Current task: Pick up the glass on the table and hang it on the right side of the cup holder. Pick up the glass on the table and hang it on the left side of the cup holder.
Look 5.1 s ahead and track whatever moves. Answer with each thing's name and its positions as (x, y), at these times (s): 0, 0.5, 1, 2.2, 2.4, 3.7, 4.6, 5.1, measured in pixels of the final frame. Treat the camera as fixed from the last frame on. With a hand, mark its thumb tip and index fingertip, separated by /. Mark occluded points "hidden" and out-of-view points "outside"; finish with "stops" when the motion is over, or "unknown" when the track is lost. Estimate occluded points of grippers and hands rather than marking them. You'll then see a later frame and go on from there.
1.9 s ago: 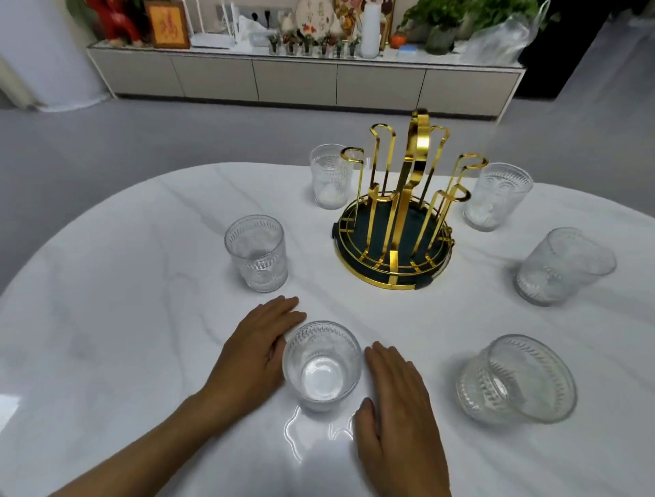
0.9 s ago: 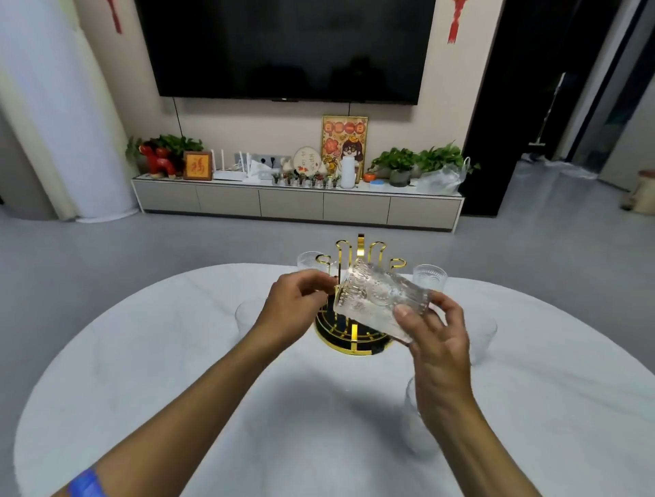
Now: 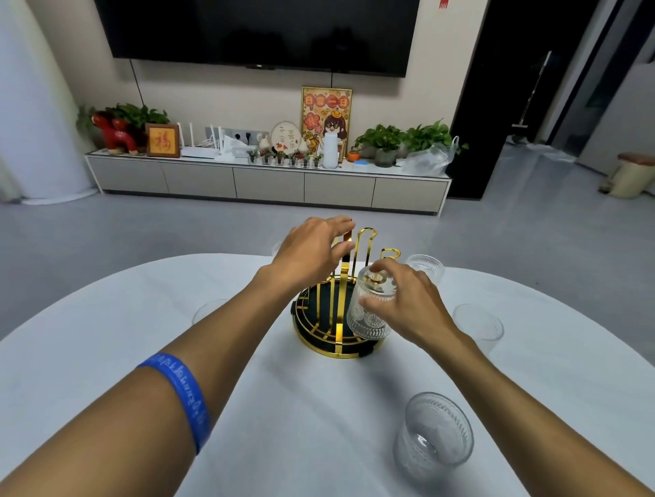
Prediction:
clear ribbed glass: (433, 439) (438, 435) (450, 333) (398, 267) (396, 265) hidden hidden (392, 264)
clear ribbed glass: (476, 330) (476, 330) (476, 330) (476, 330) (476, 330) (298, 243) (318, 298) (318, 299)
clear ribbed glass: (208, 314) (208, 314) (208, 314) (208, 314) (208, 314) (208, 314) (208, 314) (212, 326)
left hand: (350, 242)/(350, 219) (468, 489)/(439, 380) (453, 366)/(490, 288) (351, 228)/(352, 212) (355, 228)/(356, 213) (309, 238)/(285, 220) (326, 324)/(305, 278) (169, 344)/(168, 331)
right hand: (358, 299)/(369, 269) (470, 389)/(474, 409) (464, 282)/(434, 309) (387, 279)/(391, 246) (395, 286)/(397, 244) (343, 227)/(342, 211) (336, 252)/(336, 225) (197, 344)/(217, 297)

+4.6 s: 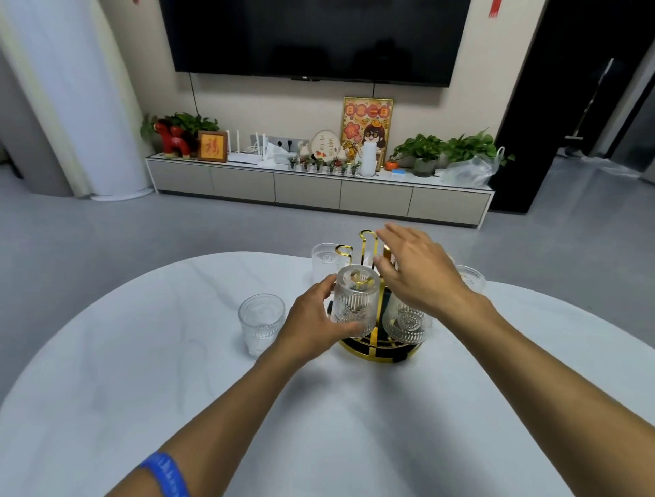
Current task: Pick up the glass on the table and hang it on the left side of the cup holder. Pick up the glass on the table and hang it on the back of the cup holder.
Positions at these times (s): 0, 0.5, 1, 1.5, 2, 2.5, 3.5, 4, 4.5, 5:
clear ribbed glass: (263, 325) (253, 318) (251, 279) (333, 220) (343, 246) (342, 258) (342, 266) stops
clear ribbed glass: (468, 281) (468, 281) (468, 281) (468, 281) (468, 281) (468, 281) (473, 262) (430, 207) (407, 245) (403, 248)
left hand: (364, 324)/(345, 279) (218, 330)/(217, 319) (242, 269)/(259, 277) (350, 221)/(319, 199) (356, 260)/(333, 221) (339, 277)/(324, 231) (399, 235)/(400, 225) (399, 233)/(402, 224) stops
right hand: (378, 255)/(378, 230) (241, 333)/(262, 291) (242, 286)/(280, 251) (375, 247)/(389, 230) (375, 248)/(390, 234) (376, 244)/(389, 230) (457, 274)/(474, 255) (419, 209)/(441, 178) (396, 251)/(406, 217) (394, 221)/(403, 199)

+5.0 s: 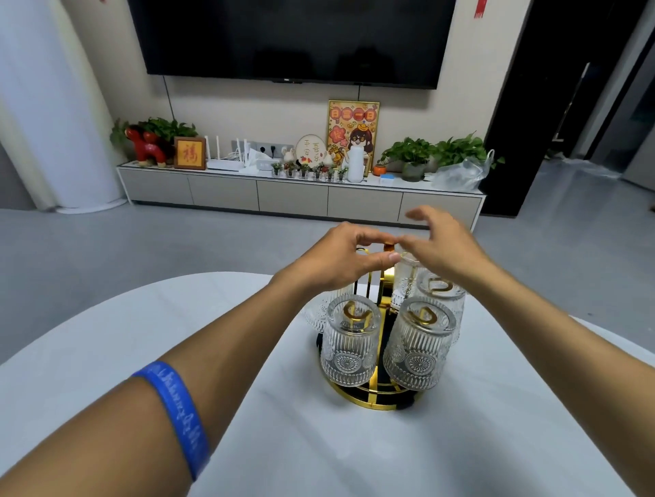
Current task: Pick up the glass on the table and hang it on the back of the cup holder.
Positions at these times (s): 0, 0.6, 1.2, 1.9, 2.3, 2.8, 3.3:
clear ribbed glass: (315, 312) (306, 284) (292, 264) (363, 232) (362, 267) stops
left hand: (397, 255)/(399, 242) (307, 312)/(296, 275) (303, 277)/(275, 258) (377, 242)/(363, 200) (373, 268)/(369, 225) (366, 280)/(344, 239) (359, 281)/(346, 260)
right hand: (393, 239)/(403, 211) (375, 248)/(364, 243) (374, 253)/(365, 243) (379, 257)/(369, 244) (380, 260)/(383, 215) (407, 250)/(414, 218) (402, 256)/(412, 230)

